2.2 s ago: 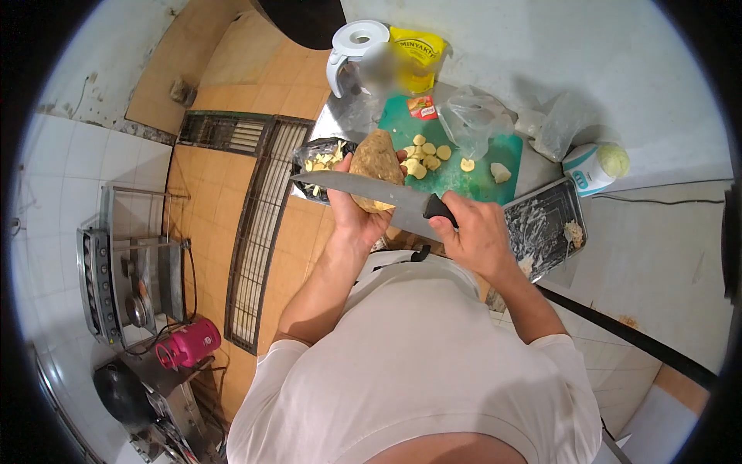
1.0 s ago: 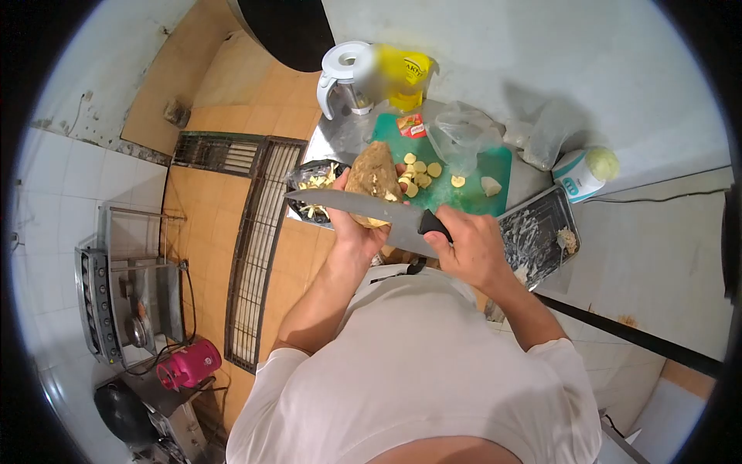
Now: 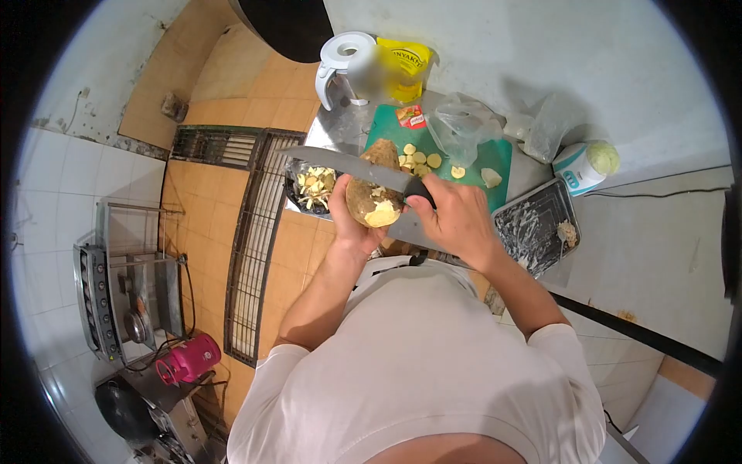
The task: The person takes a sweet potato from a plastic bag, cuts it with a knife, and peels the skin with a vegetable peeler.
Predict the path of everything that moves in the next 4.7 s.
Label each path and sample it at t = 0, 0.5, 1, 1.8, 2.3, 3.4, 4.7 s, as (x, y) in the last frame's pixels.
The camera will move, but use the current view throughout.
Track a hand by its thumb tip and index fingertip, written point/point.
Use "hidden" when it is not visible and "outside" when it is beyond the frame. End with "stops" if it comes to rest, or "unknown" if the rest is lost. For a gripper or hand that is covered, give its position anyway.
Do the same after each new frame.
large brown sweet potato: (377, 188) (341, 188) (324, 200) (297, 218) (288, 192) (301, 207) (313, 286)
black-handled kitchen knife: (366, 171) (329, 212) (289, 204) (276, 152) (285, 157) (389, 171) (508, 156)
left hand: (347, 169)/(386, 157) (313, 181)/(349, 163) (300, 199)/(329, 183) (277, 210)/(303, 197) (267, 181)/(295, 170) (283, 202)/(304, 188) (294, 286)/(307, 266)
right hand: (408, 199)/(432, 196) (391, 225)/(414, 218) (355, 215)/(376, 210) (332, 172)/(346, 182) (337, 168)/(340, 195) (412, 211)/(426, 203) (525, 183)/(524, 170)

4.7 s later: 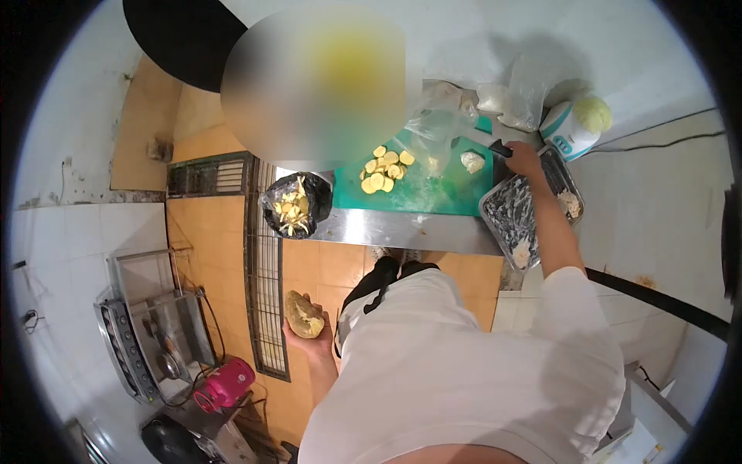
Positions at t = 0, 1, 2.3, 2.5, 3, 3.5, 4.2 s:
large brown sweet potato: (304, 314) (212, 269) (199, 162) (205, 173) (170, 173) (120, 170) (152, 242)
black-handled kitchen knife: (481, 138) (451, 140) stops
teal vegetable peeler: (265, 145) (265, 145) (265, 145) (264, 146) (206, 140) (130, 155) (154, 252)
left hand: (286, 318)/(296, 296) (197, 265)/(212, 250) (193, 160)/(205, 154) (198, 173)/(210, 168) (163, 172)/(174, 165) (113, 168)/(125, 158) (141, 239)/(152, 227)
right hand: (511, 159)/(508, 145) (222, 271)/(219, 261) (259, 141)/(258, 140) (260, 143)/(261, 141) (200, 139)/(200, 145) (120, 164)/(123, 169) (146, 263)/(155, 263)

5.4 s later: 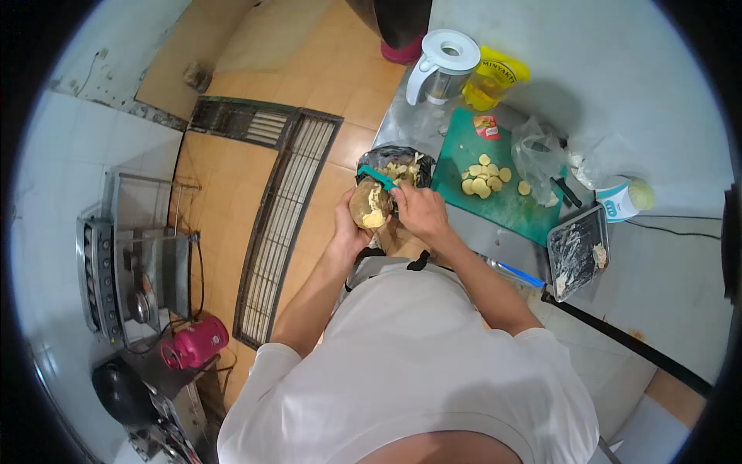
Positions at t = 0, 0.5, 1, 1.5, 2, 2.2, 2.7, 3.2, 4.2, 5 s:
large brown sweet potato: (371, 203) (358, 191) (374, 186) (379, 192) (375, 203) (375, 201) (373, 194) (376, 191) (376, 185) (381, 198)
teal vegetable peeler: (384, 180) (396, 163) (384, 180) (390, 172) (392, 175) (395, 174) (408, 176) (401, 170) (389, 168) (394, 172)
left hand: (352, 188)/(378, 187) (345, 177)/(369, 178) (356, 170)/(379, 166) (364, 180)/(385, 175) (360, 190)/(383, 184) (357, 189)/(381, 183) (355, 182)/(380, 177) (355, 180)/(379, 172) (357, 173)/(381, 166) (358, 186)/(380, 180)
right hand: (395, 190)/(405, 198) (402, 173)/(413, 184) (395, 190)/(404, 194) (401, 181)/(412, 185) (398, 185)/(408, 192) (405, 182)/(414, 190) (415, 172)/(414, 200) (406, 182)/(411, 186) (398, 178)/(409, 183) (393, 197)/(399, 195)

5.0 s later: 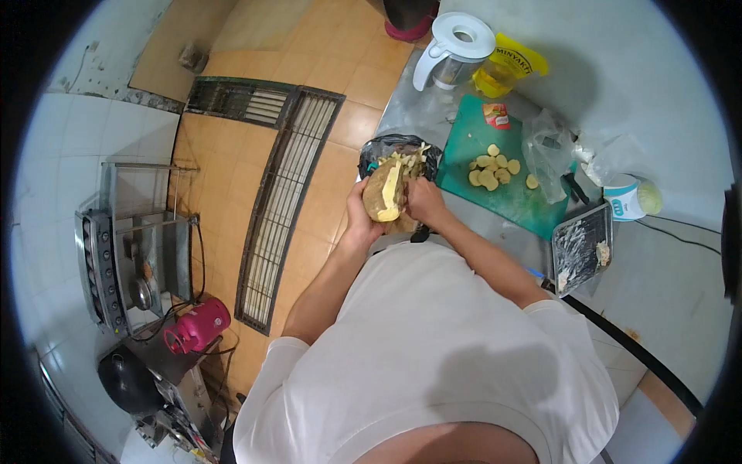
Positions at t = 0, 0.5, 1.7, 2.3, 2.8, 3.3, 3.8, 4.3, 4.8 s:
large brown sweet potato: (385, 193) (371, 192) (375, 176) (379, 188) (376, 193) (367, 193) (369, 194) (366, 192) (372, 191)
teal vegetable peeler: (400, 167) (402, 169) (387, 178) (388, 159) (392, 163) (382, 176) (386, 165) (400, 163) (388, 174)
left hand: (361, 179)/(385, 172) (352, 180)/(376, 172) (355, 164)/(382, 161) (357, 173)/(385, 170) (356, 178)/(387, 175) (346, 176)/(377, 172) (350, 181)/(383, 179) (346, 179)/(378, 175) (352, 172)/(384, 171)
right hand: (398, 191)/(404, 187) (413, 177)/(419, 183) (399, 184)/(412, 186) (396, 168)/(408, 172) (401, 170)/(413, 175) (394, 185)/(404, 190) (397, 173)/(407, 177) (408, 170)/(411, 181) (397, 184)/(407, 187)

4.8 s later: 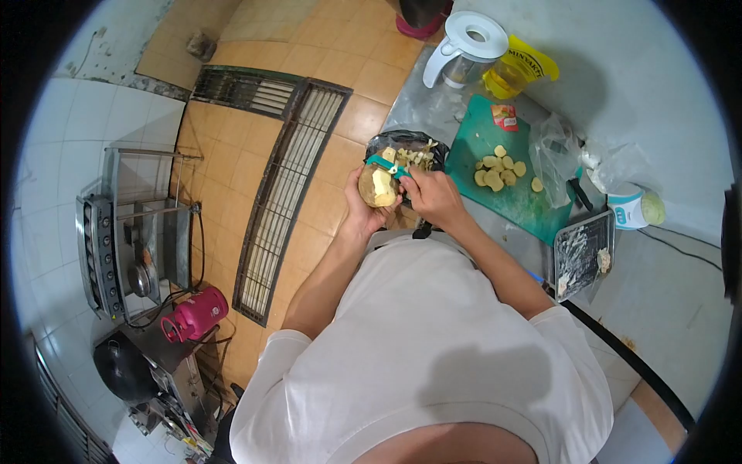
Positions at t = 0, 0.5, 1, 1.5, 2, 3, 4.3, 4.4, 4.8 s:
large brown sweet potato: (378, 186) (367, 185) (380, 187) (379, 175) (391, 167) (391, 177) (383, 187) (385, 187) (389, 195)
teal vegetable peeler: (395, 169) (384, 166) (405, 173) (415, 163) (403, 172) (405, 166) (399, 172) (398, 170) (403, 163)
left hand: (359, 166)/(390, 167) (350, 172)/(379, 170) (359, 174)/(393, 172) (358, 162)/(382, 157) (372, 149)/(400, 152) (374, 153)/(399, 158) (366, 164)/(391, 166) (368, 165)/(394, 168) (372, 180)/(398, 178)
right hand: (403, 180)/(414, 184) (390, 174)/(404, 180) (407, 178)/(415, 183) (422, 177)/(428, 180) (416, 181)/(428, 184) (415, 174)/(429, 182) (409, 175)/(419, 186) (409, 174)/(420, 186) (414, 172)/(422, 181)

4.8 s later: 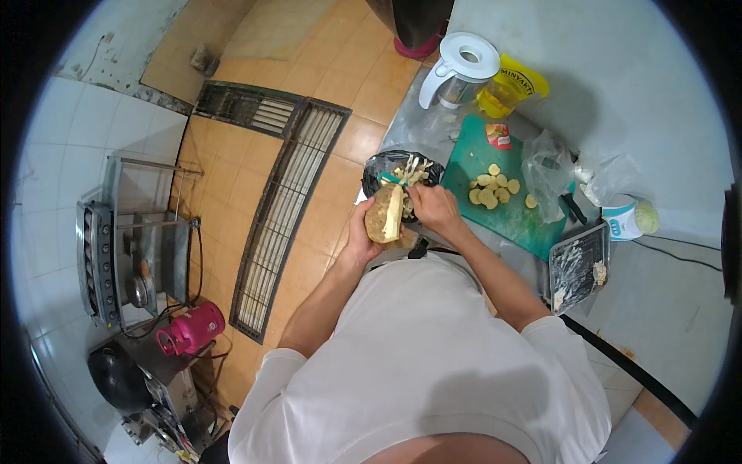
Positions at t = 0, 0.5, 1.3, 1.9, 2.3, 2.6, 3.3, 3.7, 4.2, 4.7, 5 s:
large brown sweet potato: (385, 213) (371, 207) (384, 192) (391, 205) (386, 207) (386, 203) (393, 211) (376, 206) (376, 209) (373, 209) (381, 214)
left hand: (368, 199)/(394, 197) (349, 192)/(377, 190) (366, 171)/(392, 175) (371, 181)/(395, 186) (369, 182)/(394, 190) (370, 176)/(394, 184) (376, 190)/(401, 194) (357, 190)/(384, 188) (363, 187)/(389, 195) (360, 193)/(384, 197) (372, 201)/(388, 194)
right hand: (409, 191)/(417, 200) (405, 195)/(414, 202) (406, 194)/(422, 200) (407, 185)/(416, 194) (415, 186)/(425, 198) (409, 194)/(422, 203) (410, 187)/(420, 198) (418, 181)/(426, 190) (403, 185)/(416, 192) (396, 180)/(405, 191) (406, 181)/(418, 188)

